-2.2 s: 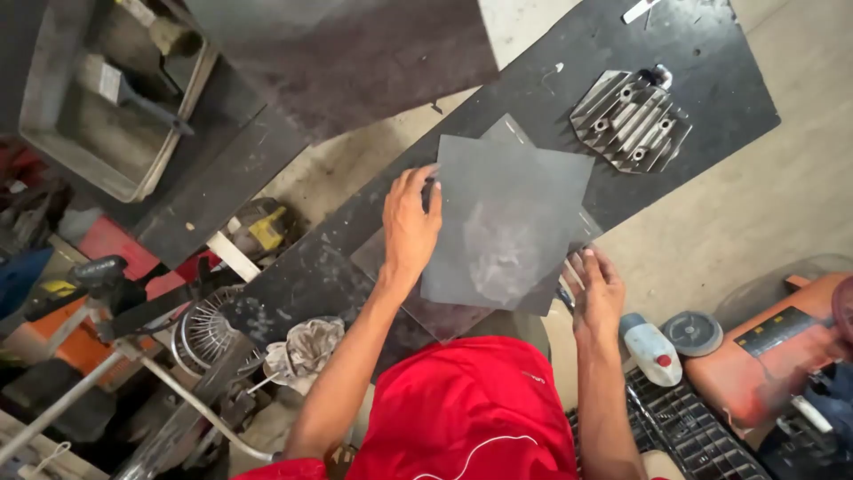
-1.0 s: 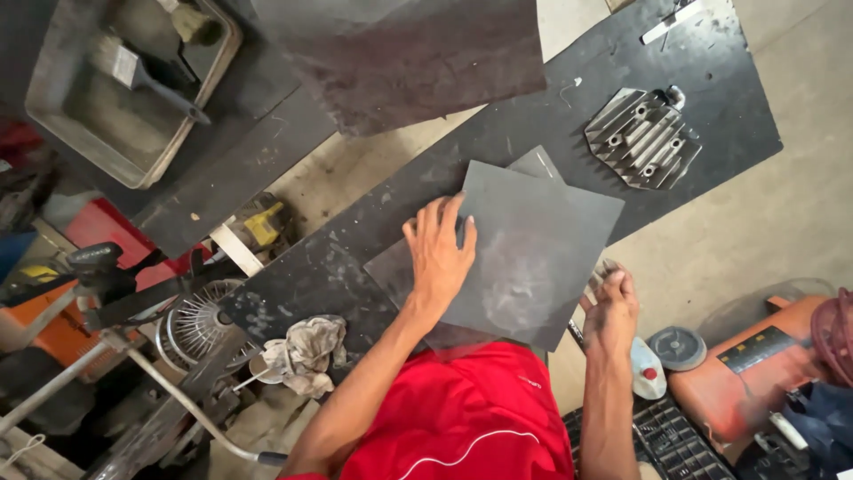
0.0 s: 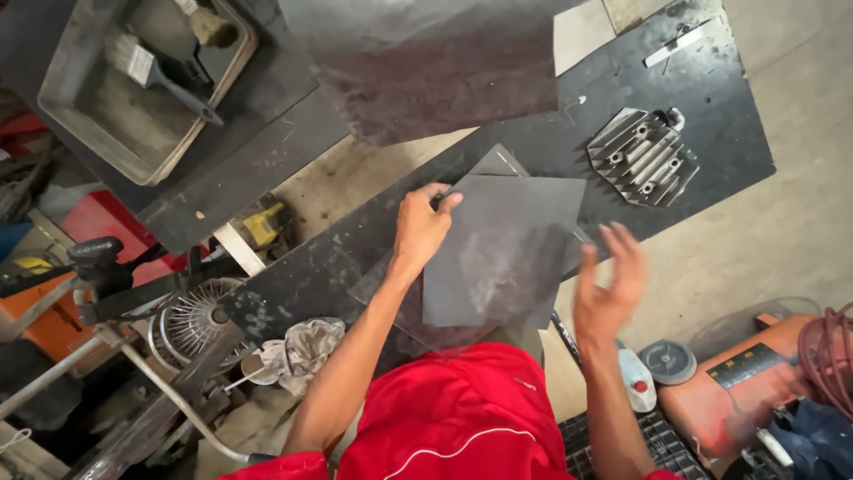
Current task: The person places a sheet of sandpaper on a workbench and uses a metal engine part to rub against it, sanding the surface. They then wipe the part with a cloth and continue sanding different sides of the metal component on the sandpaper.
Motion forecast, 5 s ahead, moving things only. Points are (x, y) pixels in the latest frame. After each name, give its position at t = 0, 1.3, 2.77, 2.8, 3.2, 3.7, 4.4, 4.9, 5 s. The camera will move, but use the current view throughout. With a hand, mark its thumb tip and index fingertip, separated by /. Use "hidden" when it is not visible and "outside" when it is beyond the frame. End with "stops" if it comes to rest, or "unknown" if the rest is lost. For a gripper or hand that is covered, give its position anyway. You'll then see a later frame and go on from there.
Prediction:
left hand: (457, 196)/(452, 194) (457, 196)/(445, 194) (470, 308)/(467, 273) (469, 309)/(467, 275) (434, 325)/(419, 303) (443, 354)/(441, 348) (446, 357)/(443, 351) (436, 365)/(424, 364) (445, 343)/(431, 330)
right hand: (589, 244)/(607, 223) (537, 195)/(540, 193) (483, 305)/(492, 276) (478, 305)/(487, 275) (497, 309)/(515, 282) (425, 268)/(427, 227) (415, 260)/(419, 218) (446, 263)/(453, 226) (477, 265)/(487, 231)

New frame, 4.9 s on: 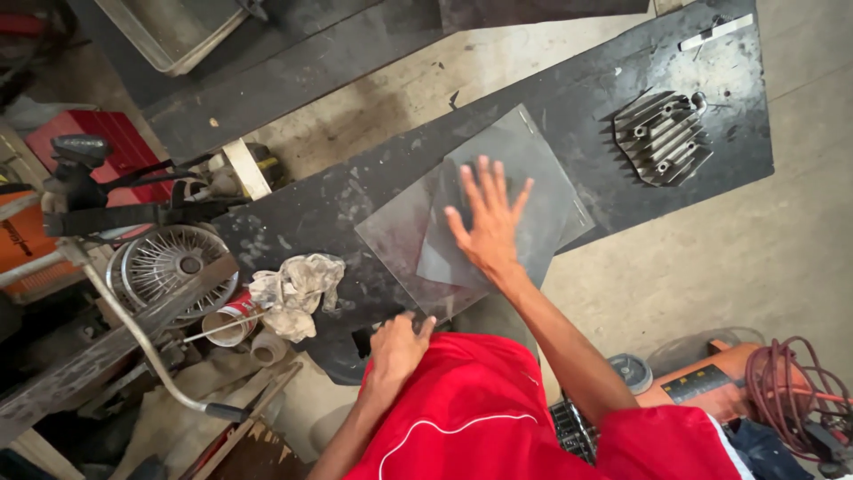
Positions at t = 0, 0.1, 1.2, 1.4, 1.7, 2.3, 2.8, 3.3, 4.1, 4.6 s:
left hand: (431, 312)/(416, 314) (450, 283)/(433, 273) (493, 233)/(474, 184) (465, 200)/(446, 163) (406, 195)/(367, 163) (285, 236)/(242, 230) (282, 238)/(245, 232) (285, 244)/(248, 236) (274, 247)/(242, 239) (275, 249)/(244, 241)
right hand: (459, 209)/(474, 170) (488, 216)/(506, 180) (514, 208)/(518, 181) (514, 206)/(517, 181) (496, 198)/(502, 176) outside outside outside outside outside

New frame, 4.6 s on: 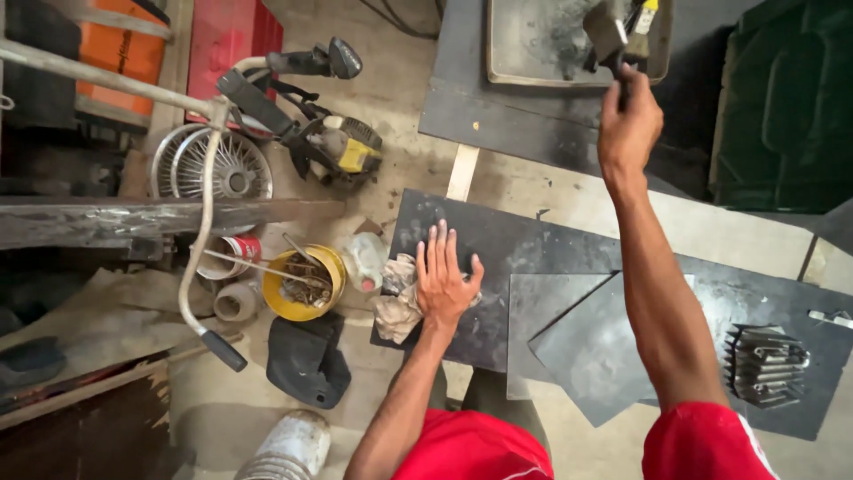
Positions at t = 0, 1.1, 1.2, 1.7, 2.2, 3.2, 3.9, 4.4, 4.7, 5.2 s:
black-handled paintbrush: (614, 53) (748, 248) (761, 320) (681, 416) (675, 420) (704, 421) (633, 271) (590, 33) (578, 31) (578, 31)
left hand: (472, 257)/(452, 232) (476, 261)/(463, 237) (477, 260)/(463, 236) (475, 261)/(464, 241) (476, 260)/(465, 241) (479, 258)/(465, 236) (459, 263)/(453, 238) (456, 266)/(452, 241) stops
right hand: (621, 88)/(626, 75) (752, 301)/(739, 298) (755, 370)/(759, 363) (668, 443)/(681, 448) (658, 442)/(670, 441) (677, 448)/(693, 447) (619, 277)/(632, 275) (592, 81)/(614, 62) (713, 245)/(730, 231) outside

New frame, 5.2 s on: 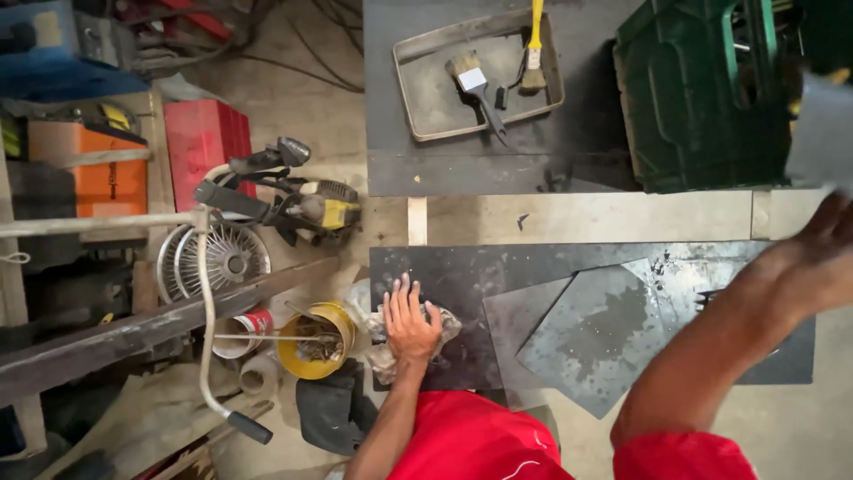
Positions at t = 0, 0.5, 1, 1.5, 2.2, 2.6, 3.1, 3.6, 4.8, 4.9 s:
finned metal cylinder head: (738, 322) (738, 322) (738, 322) (738, 322) (738, 322) (738, 322) (645, 336) (601, 334) (600, 347) (630, 331)
large dark creased sandpaper sheet: (824, 133) (597, 94) (498, 77) (493, 82) (458, 111) (458, 111) hidden hidden hidden hidden
left hand: (426, 304)/(414, 283) (426, 303)/(415, 282) (425, 305)/(414, 283) (426, 304)/(415, 282) (442, 302)/(428, 289) (546, 317)/(518, 299) (546, 310)/(517, 293) stops

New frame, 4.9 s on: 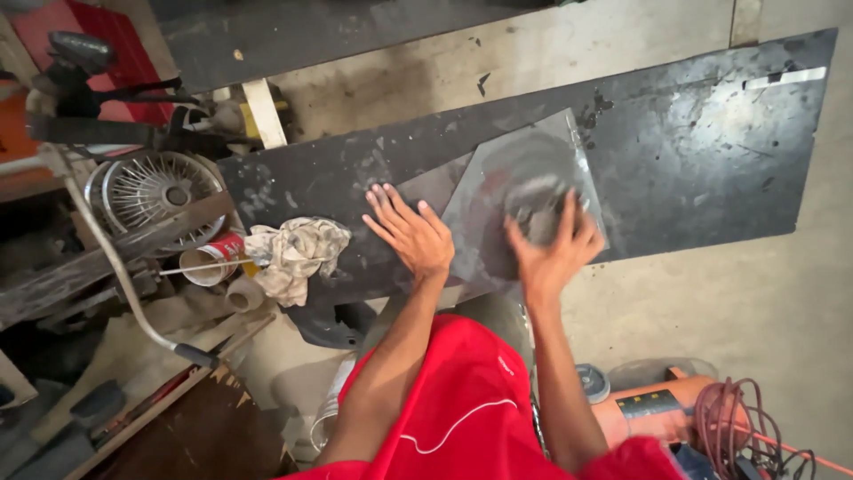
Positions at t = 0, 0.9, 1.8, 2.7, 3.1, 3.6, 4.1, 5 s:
finned metal cylinder head: (540, 211) (520, 172) (521, 240) (538, 173) (516, 177) (498, 232) (542, 215) (509, 184)
right hand: (504, 209)/(569, 179) (475, 209)/(532, 174) (498, 239)/(555, 205) (483, 201)/(543, 167) (473, 215)/(529, 178) (481, 245)/(533, 209) (508, 210)/(572, 179) (472, 219)/(523, 176)

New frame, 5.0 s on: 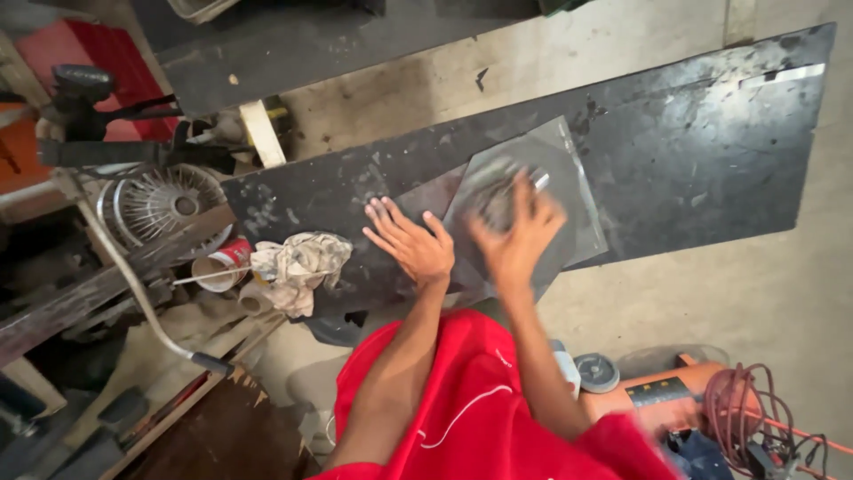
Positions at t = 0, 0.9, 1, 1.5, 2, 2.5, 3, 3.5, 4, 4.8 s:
finned metal cylinder head: (504, 196) (523, 214) (524, 211) (525, 216) (512, 221) (540, 187) (494, 212) (535, 215) (507, 200) (512, 236)
right hand: (469, 231)/(517, 189) (491, 225)/(547, 194) (491, 225)/(547, 195) (490, 227)/(548, 196) (485, 231)/(541, 200) (497, 193)/(562, 168) (469, 236)/(519, 200) (501, 208)/(563, 182) (473, 223)/(530, 196) (488, 233)/(546, 205)

